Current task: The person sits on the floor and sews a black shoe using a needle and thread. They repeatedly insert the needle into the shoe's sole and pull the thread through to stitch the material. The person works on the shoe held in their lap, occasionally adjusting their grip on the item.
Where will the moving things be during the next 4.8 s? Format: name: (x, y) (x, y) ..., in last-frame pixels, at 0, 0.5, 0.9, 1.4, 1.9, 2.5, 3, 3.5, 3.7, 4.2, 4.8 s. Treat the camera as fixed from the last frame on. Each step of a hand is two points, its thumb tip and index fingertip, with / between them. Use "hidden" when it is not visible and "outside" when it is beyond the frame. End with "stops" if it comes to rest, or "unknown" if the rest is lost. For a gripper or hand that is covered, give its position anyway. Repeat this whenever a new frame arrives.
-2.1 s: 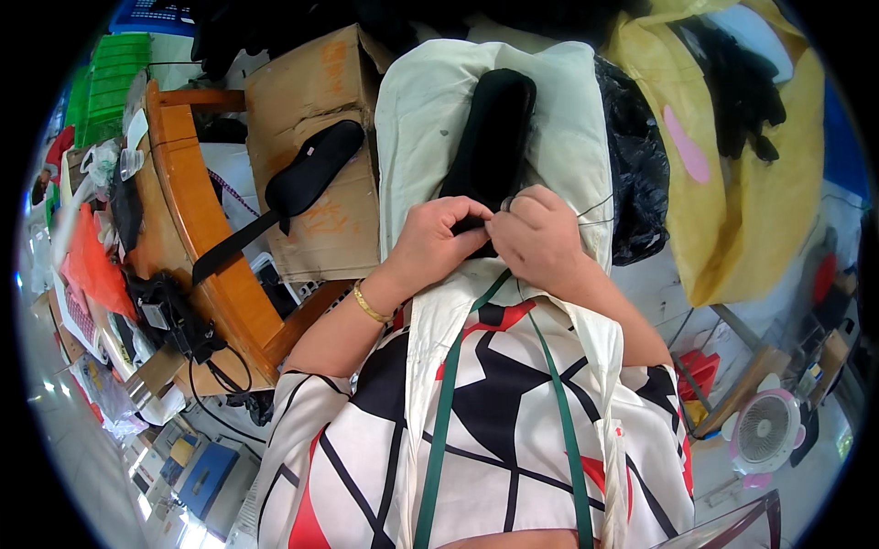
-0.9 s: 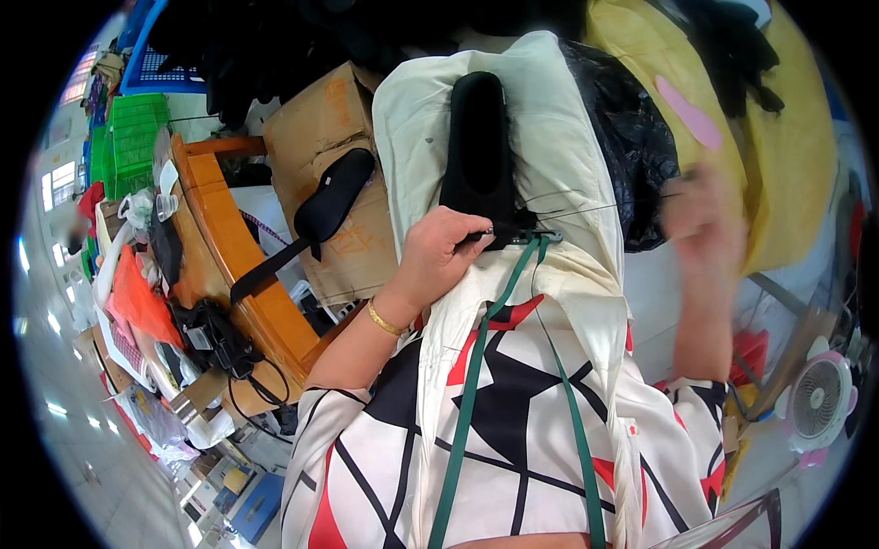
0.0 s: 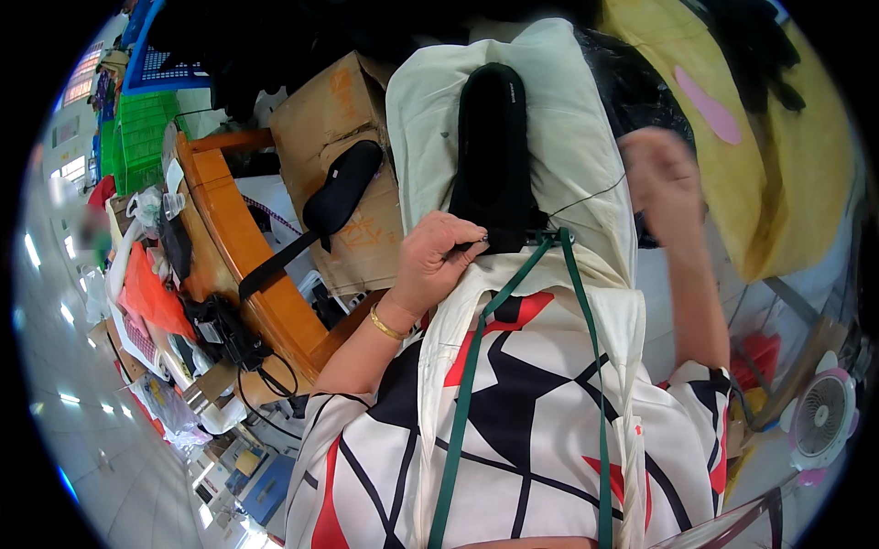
sewing needle with black thread: (625, 144) (497, 223) (495, 223) (484, 220) (479, 212) hidden (498, 215) (495, 223) (495, 223) (488, 220) (467, 218)
left hand: (482, 246)/(481, 237) (476, 256)/(486, 240) (486, 252)/(485, 240) (484, 256)/(488, 239) (478, 249)/(483, 232) (492, 230)/(490, 220) (484, 233)/(477, 222) (481, 235)/(475, 226) (480, 235)/(475, 225) (482, 245)/(483, 231) (480, 249)/(488, 231)
right hand: (640, 165)/(632, 149) (519, 230)/(511, 222) (518, 228)/(510, 221) (494, 221)/(490, 206) (478, 200)/(481, 198) unknown

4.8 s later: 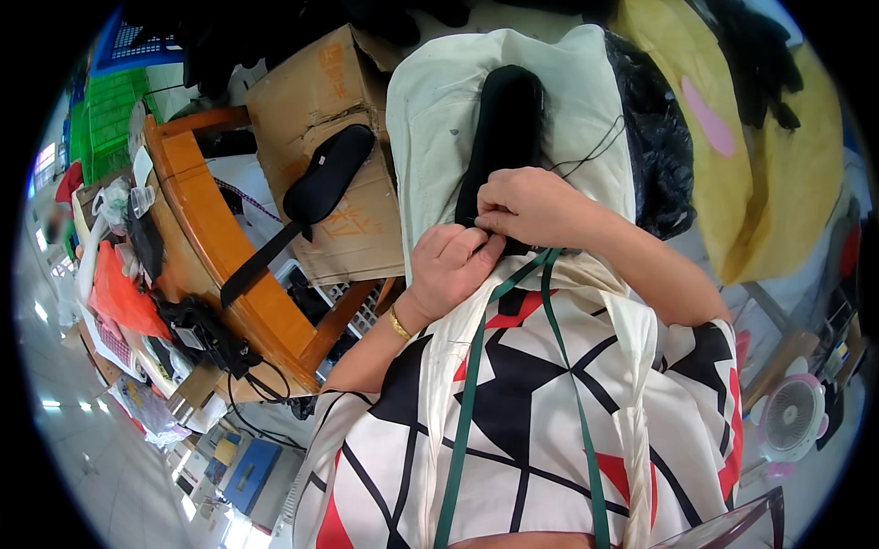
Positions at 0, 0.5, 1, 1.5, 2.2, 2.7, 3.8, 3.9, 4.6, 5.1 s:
black fabric shoe: (503, 148) (505, 158) (505, 159) (504, 152) (507, 156) (441, 126) (478, 180) stops
sewing needle with black thread: (478, 224) (560, 132) hidden hidden (518, 144) (648, 129) (460, 143) (465, 144) (526, 103) (516, 150)
left hand: (490, 257)/(502, 240) (490, 240)/(493, 223) (487, 242)/(491, 229) (501, 240)/(495, 224) (501, 236)/(465, 211) (374, 179)/(363, 150) (460, 161)/(437, 152) (461, 161)/(439, 153) (428, 129)/(434, 146) (424, 130)/(430, 146)
right hand: (487, 217)/(490, 212) (580, 100)/(563, 121) unknown

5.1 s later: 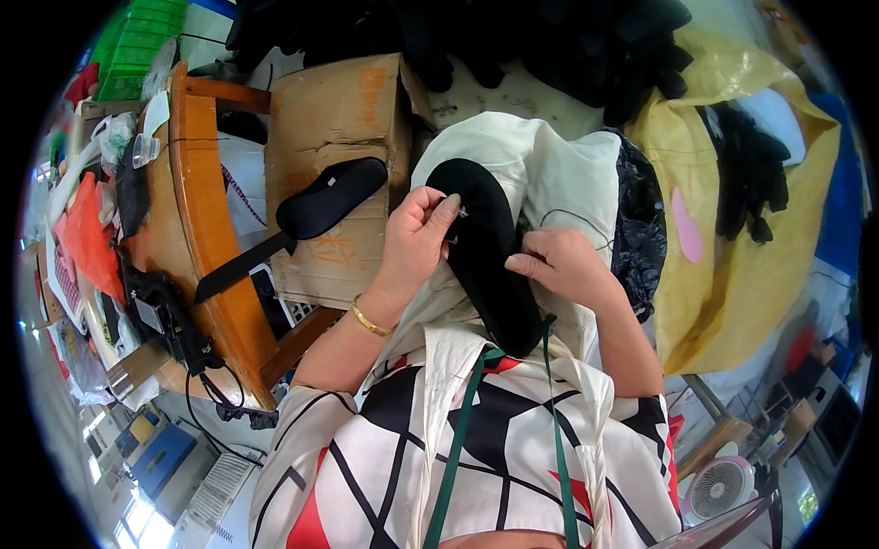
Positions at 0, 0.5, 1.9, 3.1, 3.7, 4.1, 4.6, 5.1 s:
sewing needle with black thread: (525, 236) (545, 190) (668, 256) (471, 221) (465, 217) (466, 216) (458, 206) (655, 208)
left hand: (455, 196)/(453, 211) (459, 197)/(455, 211) (477, 210)/(458, 210) (454, 204)/(450, 212) (449, 203)/(447, 210) (448, 202)/(449, 209) (456, 207)/(457, 211) (461, 202)/(451, 211)
right hand: (518, 259)/(535, 258) (549, 196)/(558, 203) (659, 263)/(658, 255) (489, 235)/(485, 228) (485, 231)/(482, 223) (480, 224)/(483, 219) (473, 204)/(477, 202) (673, 200)/(670, 191)

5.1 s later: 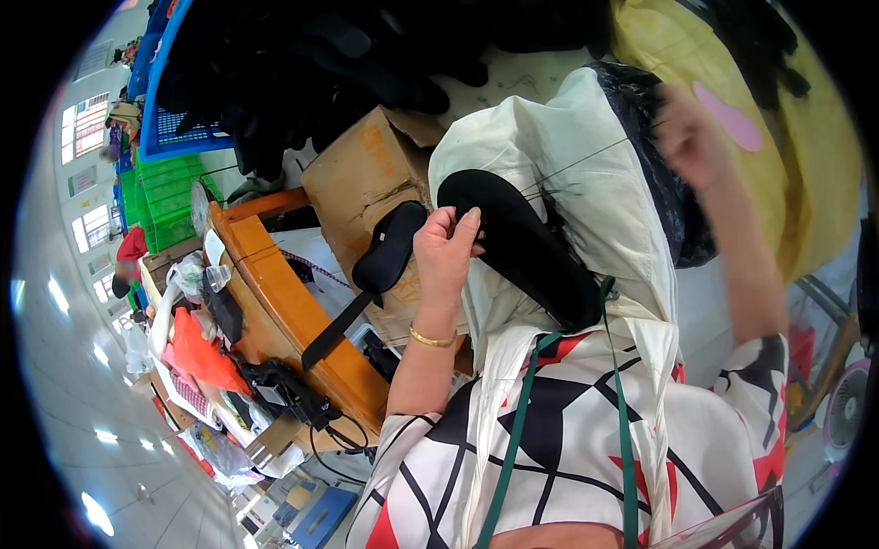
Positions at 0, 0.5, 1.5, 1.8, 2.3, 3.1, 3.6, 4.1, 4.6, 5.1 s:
black fabric shoe: (522, 248) (523, 247) (534, 249) (515, 227) (543, 316) (547, 302) (543, 307) (541, 302) (547, 294) (545, 294)
sewing needle with black thread: (659, 117) (586, 150) (491, 193) (505, 202) (569, 278) (707, 237) (562, 255) (542, 255) (800, 211) (789, 222)
left hand: (474, 210)/(472, 221) (471, 215)/(466, 202) (500, 210)/(481, 178) (503, 172)/(499, 146) (556, 259)/(570, 242) (568, 269)/(556, 275) (555, 264)/(550, 271) (551, 254)/(549, 258) (537, 250)/(538, 256) (562, 257)/(524, 265)
right hand: (671, 98)/(664, 90) (602, 151)/(587, 137) (492, 189)/(498, 216) (528, 200)/(523, 233) (570, 293)/(570, 303) (706, 246)/(714, 235) (580, 256)/(580, 255) (556, 260)/(554, 254) (814, 211)/(812, 221) (812, 223)/(806, 226)

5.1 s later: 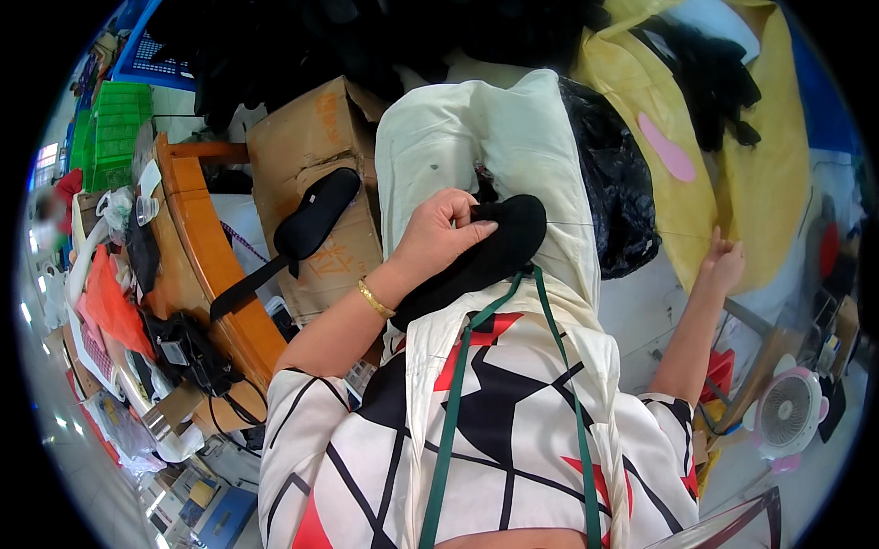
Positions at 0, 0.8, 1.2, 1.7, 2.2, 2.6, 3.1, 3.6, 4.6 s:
sewing needle with black thread: (716, 239) (688, 226) (529, 260) (492, 223) (509, 208) (748, 217) (750, 212) (841, 221) (530, 242)
left hand: (491, 226)/(453, 229) (489, 217)/(483, 190) (507, 243)/(500, 256) (480, 235)/(476, 240) (483, 232)/(477, 238) (494, 236)/(488, 232) (496, 228)/(491, 223) (504, 225)/(498, 225) (492, 198)/(494, 204)
right hand: (739, 242)/(733, 243) (697, 216)/(702, 203) (533, 266)/(541, 258) (509, 227)/(510, 223) (521, 202)/(518, 205) (770, 220)/(765, 224) (770, 214)/(767, 216) (858, 243)/(856, 244) (507, 278)/(536, 270)

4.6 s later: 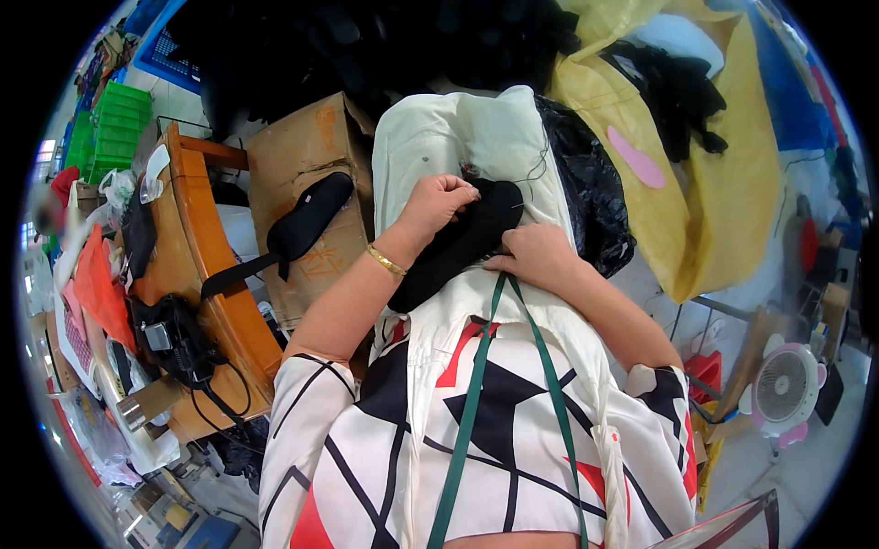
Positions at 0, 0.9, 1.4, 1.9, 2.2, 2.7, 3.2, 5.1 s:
black fabric shoe: (459, 243) (460, 245) (457, 246) (467, 243) (441, 197) (447, 201) (447, 199) (662, 104)
sewing needle with black thread: (511, 231) (534, 175) (534, 173) (540, 193) (582, 209) (536, 175) (537, 183) hidden
small metal thread snips: (494, 254) (499, 206) (498, 206) (522, 230) stops
left hand: (476, 190)/(478, 196) (478, 194)/(477, 199) (478, 193)/(477, 199) (484, 237)/(468, 240) (454, 224)/(448, 219) (473, 234)/(451, 229) (469, 233)/(460, 225) (445, 163)/(446, 155)
right hand: (491, 264)/(518, 257) (502, 219)/(517, 210) (496, 221)/(511, 212) (522, 232)/(527, 221) (590, 199)/(586, 204) (487, 203)/(500, 200) (482, 207)/(497, 212) (663, 137)/(654, 131)

